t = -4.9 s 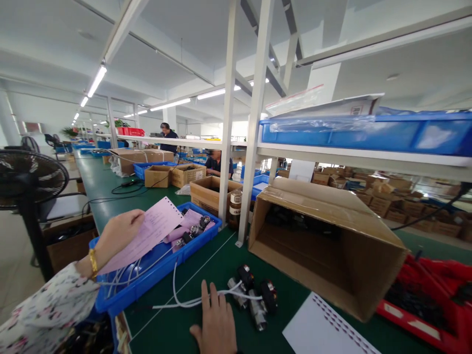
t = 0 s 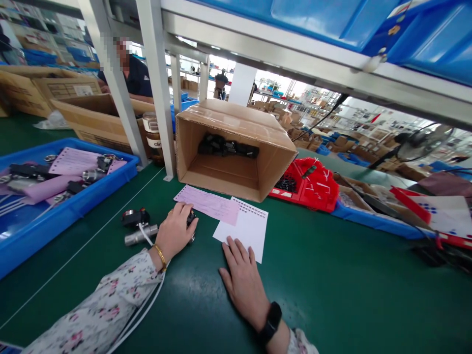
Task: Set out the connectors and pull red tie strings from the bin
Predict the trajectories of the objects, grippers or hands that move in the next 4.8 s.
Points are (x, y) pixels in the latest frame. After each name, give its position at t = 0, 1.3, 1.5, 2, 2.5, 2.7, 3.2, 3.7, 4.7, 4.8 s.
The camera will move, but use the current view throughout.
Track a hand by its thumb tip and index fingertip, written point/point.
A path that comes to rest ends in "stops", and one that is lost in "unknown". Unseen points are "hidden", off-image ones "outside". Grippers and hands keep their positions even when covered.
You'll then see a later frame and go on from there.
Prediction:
black and metal connector with white cable: (190, 224) (191, 223) (191, 223) (191, 224) (191, 224) (191, 224) (191, 224) (191, 224) (183, 218) (183, 219)
left hand: (196, 218)/(194, 207) (196, 219)/(194, 207) (196, 218)/(194, 207) (196, 218)/(194, 208) (196, 219)/(194, 207) (196, 219)/(194, 207) (196, 218)/(194, 206) (196, 219)/(194, 207) (181, 206)/(184, 207) (181, 208)/(183, 207)

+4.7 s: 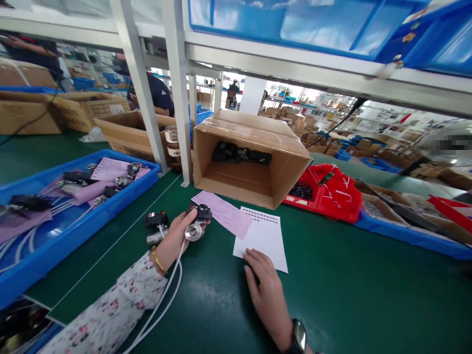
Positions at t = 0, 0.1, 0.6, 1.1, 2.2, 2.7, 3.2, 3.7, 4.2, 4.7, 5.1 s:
white sticker sheet: (261, 238) (261, 238) (261, 238) (263, 250) (281, 279) (280, 278) (267, 260) stops
black and metal connector with white cable: (198, 222) (199, 223) (212, 261) (202, 259) stops
open cardboard box with black parts: (246, 159) (246, 159) (246, 159) (246, 159) (246, 159) (246, 159) (246, 159) (243, 157) (243, 149) (244, 160) (244, 160)
left hand: (198, 210)/(201, 212) (198, 212)/(200, 212) (215, 275)/(210, 245) (214, 227)/(216, 211) (156, 218)/(154, 212) (167, 217)/(161, 202) (199, 231)/(202, 209) (236, 203)/(236, 187) (235, 201)/(235, 187) (235, 199)/(234, 190) (234, 201)/(234, 191)
right hand: (248, 272)/(243, 258) (242, 272)/(236, 260) (234, 262)/(234, 244) (248, 288)/(248, 261) (265, 322)/(265, 289) (269, 319)/(264, 296) (275, 301)/(272, 274) (253, 128)/(244, 138) (241, 148)/(246, 158) (247, 137)/(247, 144) (245, 137)/(244, 145)

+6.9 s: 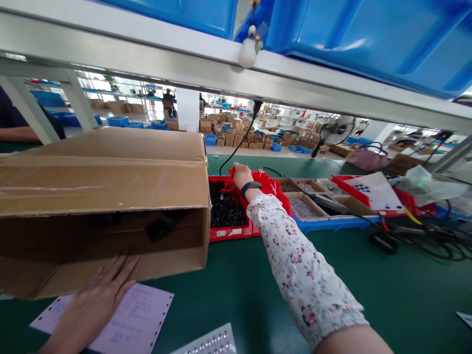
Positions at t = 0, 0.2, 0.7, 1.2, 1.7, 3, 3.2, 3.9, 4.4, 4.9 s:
bunch of red tie strings: (229, 183) (230, 190) (229, 187) (230, 193) (232, 188) (224, 264) (196, 299) stops
small bunch of red tie strings: hidden hidden hidden hidden hidden hidden hidden hidden (228, 190) (231, 176)
right hand: (236, 173)/(233, 173) (233, 178)/(233, 179) (233, 173)/(234, 174) (234, 173)/(235, 173) (236, 174)/(233, 175) (215, 258)/(211, 250) (206, 330)/(202, 285) (230, 193)/(228, 192) (231, 183)/(231, 183) (233, 173)/(233, 168)

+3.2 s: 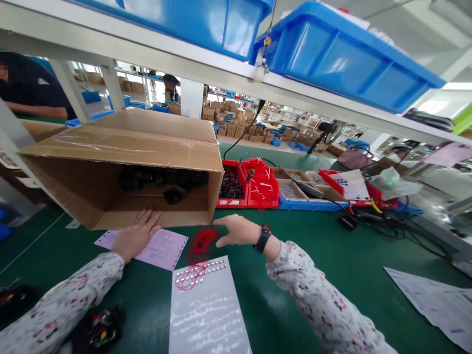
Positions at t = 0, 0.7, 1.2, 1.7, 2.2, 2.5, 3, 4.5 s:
small bunch of red tie strings: hidden hidden (231, 170) (234, 159) (237, 161) (232, 168) (205, 231) (203, 231)
right hand: (216, 245)/(212, 225) (232, 173)/(230, 172) (234, 165)/(233, 165) (236, 157)/(237, 153) (238, 159)/(236, 155) (236, 164)/(234, 162) (218, 242)/(207, 228) (237, 181)/(236, 182)

